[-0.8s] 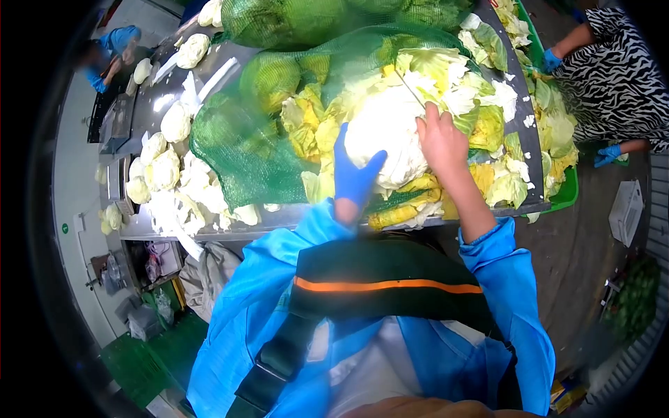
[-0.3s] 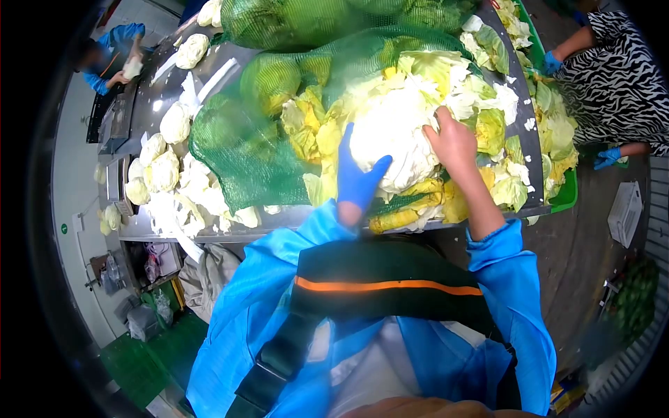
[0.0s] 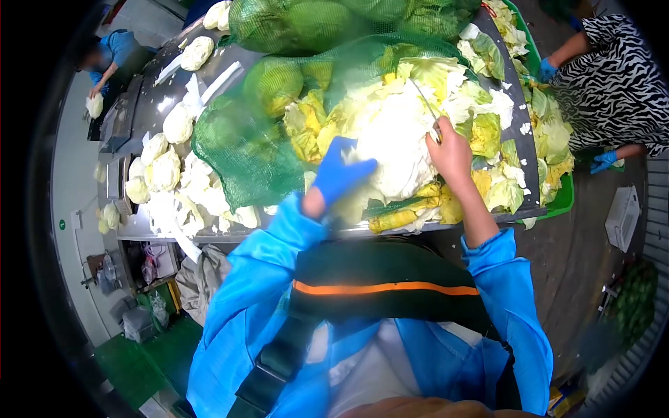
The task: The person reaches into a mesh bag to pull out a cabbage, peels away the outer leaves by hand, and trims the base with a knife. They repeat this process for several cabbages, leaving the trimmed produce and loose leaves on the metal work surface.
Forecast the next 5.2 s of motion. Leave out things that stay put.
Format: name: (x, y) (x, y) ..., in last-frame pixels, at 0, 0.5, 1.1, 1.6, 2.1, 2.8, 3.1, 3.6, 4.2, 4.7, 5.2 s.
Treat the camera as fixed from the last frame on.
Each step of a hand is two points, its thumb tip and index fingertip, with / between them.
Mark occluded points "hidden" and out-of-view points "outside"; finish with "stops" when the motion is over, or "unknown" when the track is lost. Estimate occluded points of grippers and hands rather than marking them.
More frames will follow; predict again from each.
pale white cabbage head: (391, 149) (379, 169) (347, 127) (365, 156) (371, 157) (385, 154) (385, 153) (388, 154) (379, 159) (378, 179) (366, 166)
curved knife: (431, 113) (419, 120) (405, 107) (400, 149) (406, 177) (423, 171) (422, 170) (440, 143) (440, 116) (409, 107) (411, 116)
left hand: (374, 160)/(358, 138) (378, 208)/(389, 161) (298, 142)/(336, 124) (345, 149)/(345, 135) (355, 144)/(351, 132) (374, 140)/(364, 126) (374, 138)/(366, 123) (378, 144)/(361, 125) (349, 153)/(361, 130) (362, 179)/(368, 131) (335, 152)/(354, 124)
right hand: (427, 136)/(438, 128) (420, 145)/(429, 136) (410, 130)/(423, 111) (403, 163)/(410, 162) (406, 192)/(415, 190) (417, 182)/(427, 182) (417, 183)/(427, 182) (432, 163)/(436, 164) (436, 135)/(446, 130) (414, 129)/(418, 114) (408, 157)/(407, 136)

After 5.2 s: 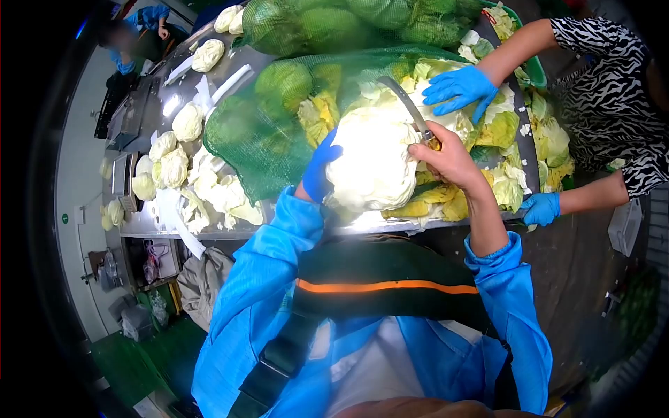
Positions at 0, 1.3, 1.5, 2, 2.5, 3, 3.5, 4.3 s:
pale white cabbage head: (372, 159) (368, 127) (371, 134) (352, 119) (363, 125) (367, 122) (357, 118) (351, 146)
curved knife: (414, 113) (411, 99) (417, 105) (451, 108) (428, 102) (411, 103) (441, 107) (376, 157)
left hand: (343, 144)/(361, 121) (325, 125)/(357, 115) (336, 125)/(361, 119) (333, 125)/(350, 106) (319, 114)/(353, 107) (323, 121)/(343, 111) (316, 124)/(336, 117) (308, 136)/(343, 121)
right hand: (411, 150)/(410, 132) (397, 142)/(416, 110) (394, 147)/(406, 118) (421, 141)/(437, 123) (405, 144)/(408, 121) (401, 138)/(414, 116) (424, 146)/(442, 115) (382, 182)/(390, 162)

